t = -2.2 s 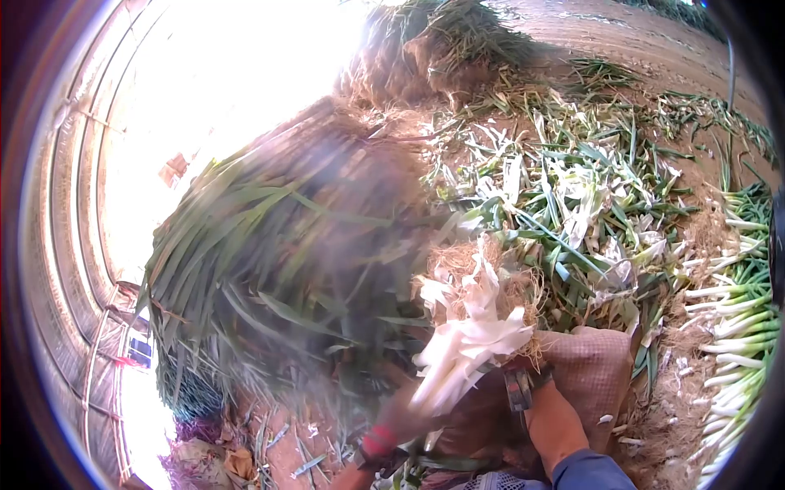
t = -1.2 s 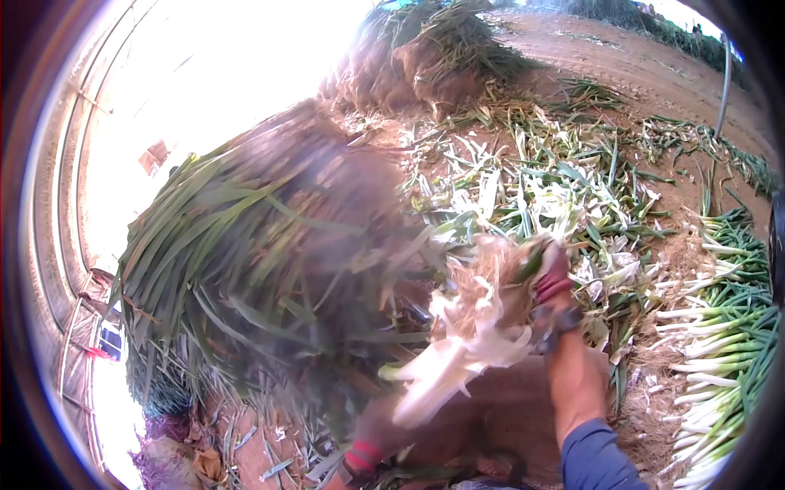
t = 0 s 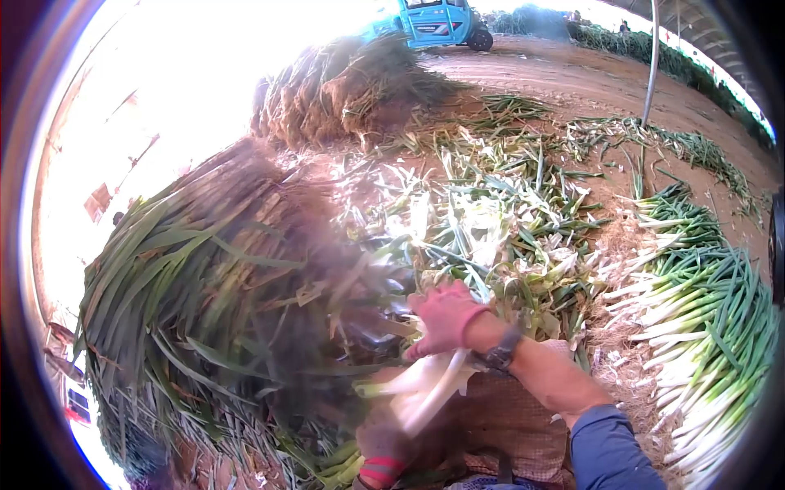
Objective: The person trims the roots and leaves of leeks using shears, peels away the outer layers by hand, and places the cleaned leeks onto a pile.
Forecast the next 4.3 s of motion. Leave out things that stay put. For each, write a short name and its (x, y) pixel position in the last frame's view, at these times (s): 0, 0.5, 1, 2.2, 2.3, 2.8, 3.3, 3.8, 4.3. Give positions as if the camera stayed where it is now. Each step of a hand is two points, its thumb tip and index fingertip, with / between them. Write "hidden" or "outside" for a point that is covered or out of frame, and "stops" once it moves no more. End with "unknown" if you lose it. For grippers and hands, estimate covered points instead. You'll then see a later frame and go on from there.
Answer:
bunch of leeks: (423, 392) (426, 407) (424, 409) (419, 400) (422, 399) (427, 400) (410, 405) (416, 402) (415, 400)
right hand: (408, 354)/(422, 307) (404, 405)/(416, 363) (414, 370)/(416, 356) (460, 355)/(475, 330) (476, 366)/(490, 337) (521, 288)/(528, 296) (424, 401)/(429, 390) (477, 351)/(498, 341) (497, 346)/(503, 329)

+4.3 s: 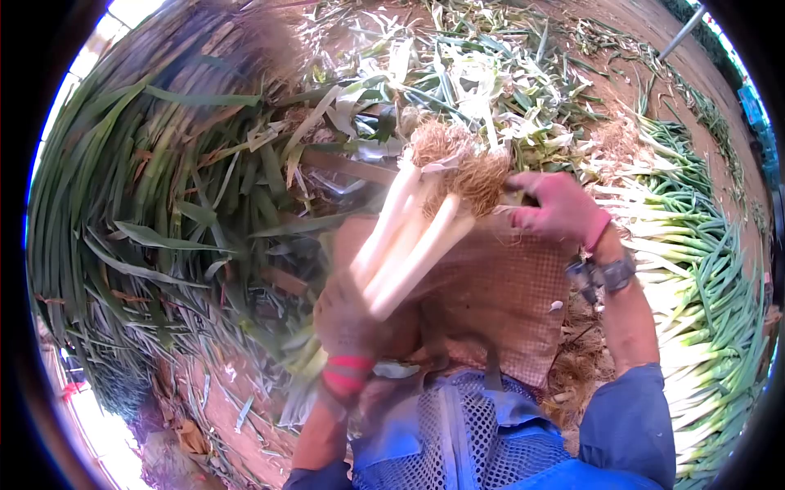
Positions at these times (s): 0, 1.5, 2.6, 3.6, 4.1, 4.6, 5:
bunch of leeks: (395, 263) (404, 288) (366, 316) (345, 332) (347, 332) (324, 311) (312, 308)
left hand: (391, 306)/(344, 267) (395, 315)/(379, 281) (383, 329)/(333, 288) (203, 286)/(190, 283) (438, 343)/(453, 345) (390, 301)/(405, 296) (379, 284)/(413, 292)
right hand: (514, 199)/(518, 179) (512, 111)/(524, 114) (434, 294)/(384, 256) (432, 301)/(396, 261) (426, 301)/(408, 256) (399, 283)/(404, 247) (427, 304)/(385, 239)

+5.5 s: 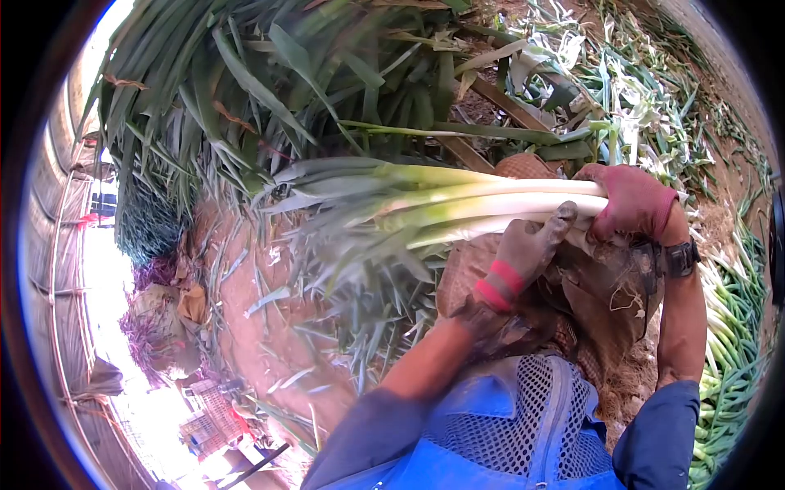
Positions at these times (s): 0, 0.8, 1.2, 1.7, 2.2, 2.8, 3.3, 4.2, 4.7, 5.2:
bunch of leeks: (464, 206) (459, 211) (455, 214) (453, 221) (451, 224) (458, 228) (474, 220) (464, 219) (468, 221) (462, 230)
left hand: (567, 207)/(565, 223) (564, 208)/(571, 213) (549, 224)/(558, 233) (391, 237)/(368, 230) (507, 287)/(503, 286) (422, 278)/(408, 267) (483, 230)/(473, 225) (499, 226)/(488, 218) (492, 230)/(485, 230) (305, 244)/(295, 231)
right hand: (598, 231)/(582, 182) (594, 216)/(583, 164) (589, 218)/(583, 171) (583, 229)/(584, 181) (582, 236)/(581, 181) (583, 228)/(582, 183) (586, 228)/(586, 182) (588, 234)/(591, 192) (592, 231)/(592, 193) (586, 239)/(585, 186)

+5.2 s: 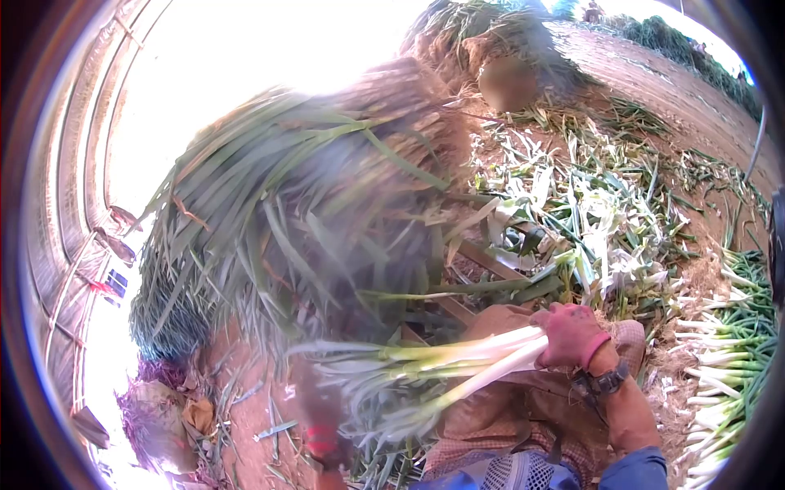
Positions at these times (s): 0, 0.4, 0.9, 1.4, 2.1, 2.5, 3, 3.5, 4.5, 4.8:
bunch of leeks: (448, 367) (454, 367) (450, 353) (460, 350) (468, 311) (667, 225) hidden hidden hidden hidden
left hand: (332, 379)/(325, 369) (512, 369)/(539, 366) (486, 331)/(531, 328) (503, 346)/(521, 325) (578, 258)/(595, 261) (732, 275)/(742, 299) unknown
right hand: (541, 357)/(536, 319) (543, 353)/(537, 318) (536, 325)/(533, 298) (535, 339)/(530, 313) (562, 329)/(556, 309) (767, 319)/(771, 301) unknown

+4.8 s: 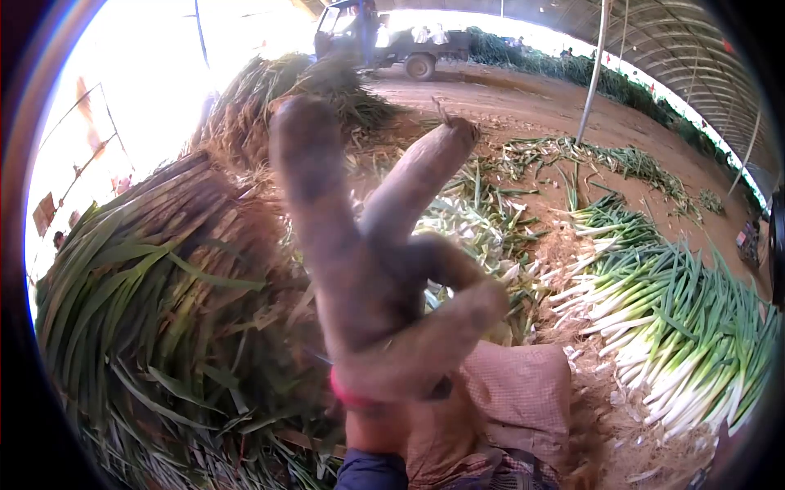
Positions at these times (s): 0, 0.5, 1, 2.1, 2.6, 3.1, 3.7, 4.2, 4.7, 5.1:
left hand: (481, 263)/(290, 108) (486, 321)/(486, 290) (468, 367)/(464, 346) (470, 362)/(465, 345) (480, 363)/(476, 348) (478, 361)/(473, 349) (482, 355)/(476, 348) (484, 351)/(479, 341) (483, 344)/(484, 335) (500, 332)/(507, 316)

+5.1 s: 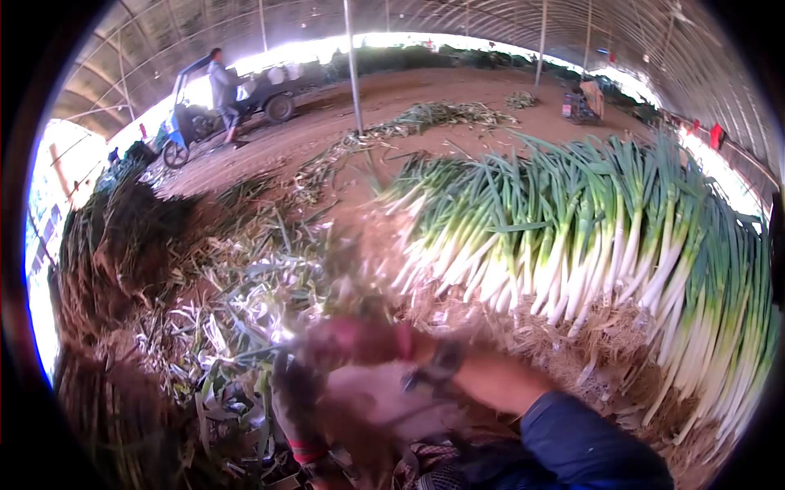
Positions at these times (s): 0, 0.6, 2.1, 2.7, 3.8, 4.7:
left hand: (283, 375)/(286, 356) (257, 416)/(263, 414) (277, 432)/(283, 437) (266, 447)/(283, 440) (309, 421)/(302, 393) (353, 386)/(335, 362)
right hand: (313, 349)/(302, 359) (271, 446)/(262, 424) (320, 463)/(311, 460) (312, 467)/(292, 433) (288, 378)/(305, 383) (309, 300)/(327, 307)

